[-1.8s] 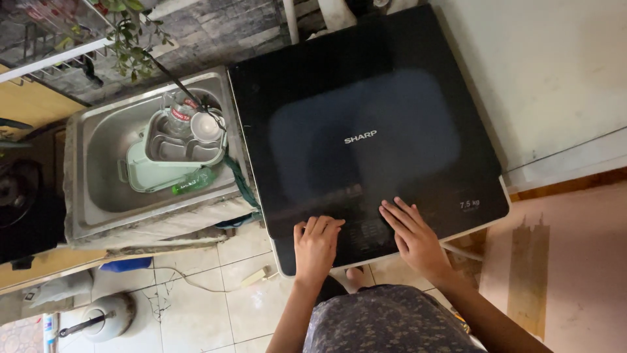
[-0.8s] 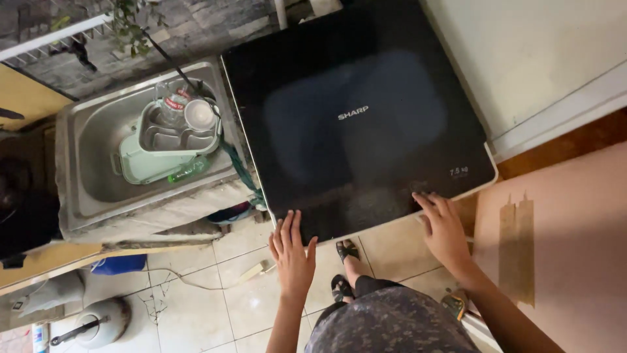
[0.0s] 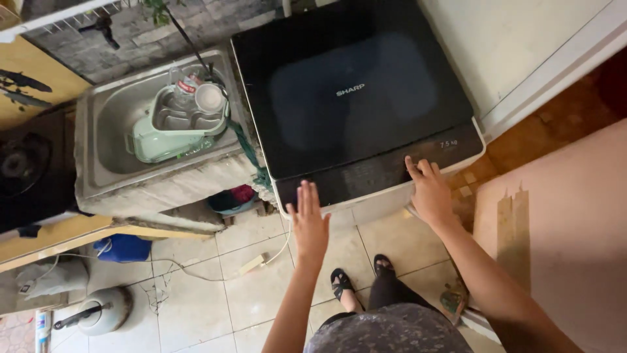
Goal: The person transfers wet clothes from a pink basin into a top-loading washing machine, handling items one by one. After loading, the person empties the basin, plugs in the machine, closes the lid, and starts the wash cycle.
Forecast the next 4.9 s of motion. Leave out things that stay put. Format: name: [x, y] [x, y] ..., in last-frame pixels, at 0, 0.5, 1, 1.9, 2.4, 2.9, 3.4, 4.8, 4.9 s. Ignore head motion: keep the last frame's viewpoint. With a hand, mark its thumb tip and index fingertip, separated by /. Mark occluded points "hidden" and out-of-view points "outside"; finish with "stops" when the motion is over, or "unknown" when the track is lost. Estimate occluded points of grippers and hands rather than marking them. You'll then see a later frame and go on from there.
right hand: [415, 191]/[406, 162] [414, 200]/[402, 161] [417, 192]/[401, 163] [387, 208]/[367, 193] [396, 205]/[377, 191] [423, 187]/[406, 163] [423, 184]/[404, 163] [372, 210]/[353, 190] [371, 211]/[353, 191]

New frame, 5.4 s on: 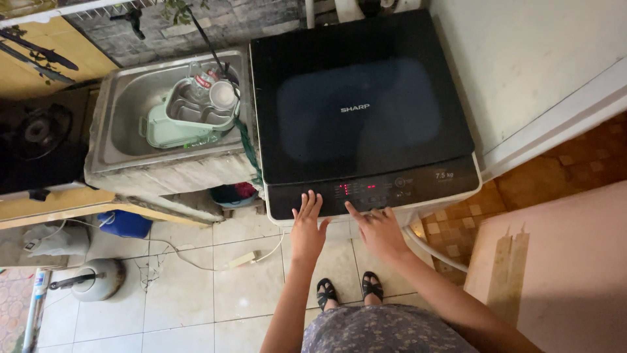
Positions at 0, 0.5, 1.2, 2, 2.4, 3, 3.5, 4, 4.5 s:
right hand: [361, 227]/[345, 204] [360, 226]/[343, 204] [358, 224]/[347, 211] [361, 226]/[346, 208] [364, 223]/[347, 208] [373, 229]/[349, 205] [417, 209]/[403, 186] [417, 213]/[400, 189] [412, 217]/[399, 199]

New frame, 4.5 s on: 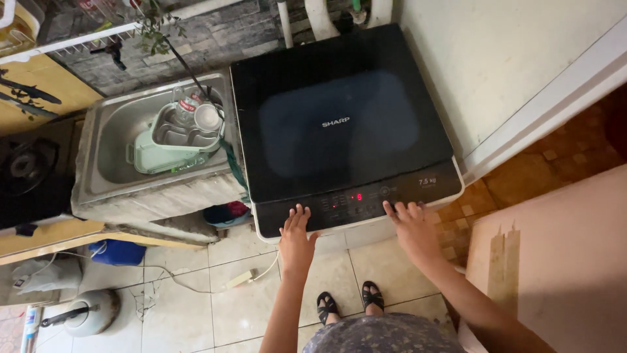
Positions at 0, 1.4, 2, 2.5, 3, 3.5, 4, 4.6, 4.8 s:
left hand: [316, 237]/[308, 210] [318, 227]/[302, 192] [313, 216]/[305, 191] [331, 212]/[315, 187] [318, 208]/[310, 189] [333, 196]/[322, 178] [310, 193]/[297, 184] [323, 193]/[312, 183] [294, 197]/[283, 190]
right hand: [399, 225]/[385, 208] [396, 194]/[394, 170] [391, 182]/[390, 167] [384, 183]/[386, 170] [388, 184]/[384, 158] [366, 189]/[354, 164] [377, 184]/[369, 162] [366, 189]/[353, 168] [388, 181]/[377, 156]

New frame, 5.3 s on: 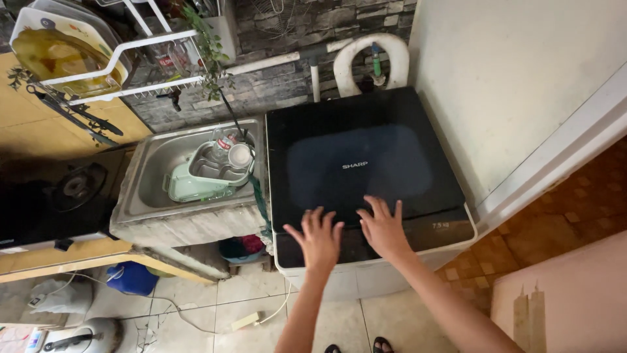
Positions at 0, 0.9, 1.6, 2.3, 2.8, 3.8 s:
left hand: [341, 224]/[332, 215] [317, 228]/[309, 220] [319, 230]/[309, 217] [322, 236]/[314, 223] [279, 279]/[265, 267] outside
right hand: [362, 219]/[359, 210] [385, 221]/[387, 201] [383, 222]/[381, 209] [386, 224]/[386, 205] [303, 258]/[298, 243] outside

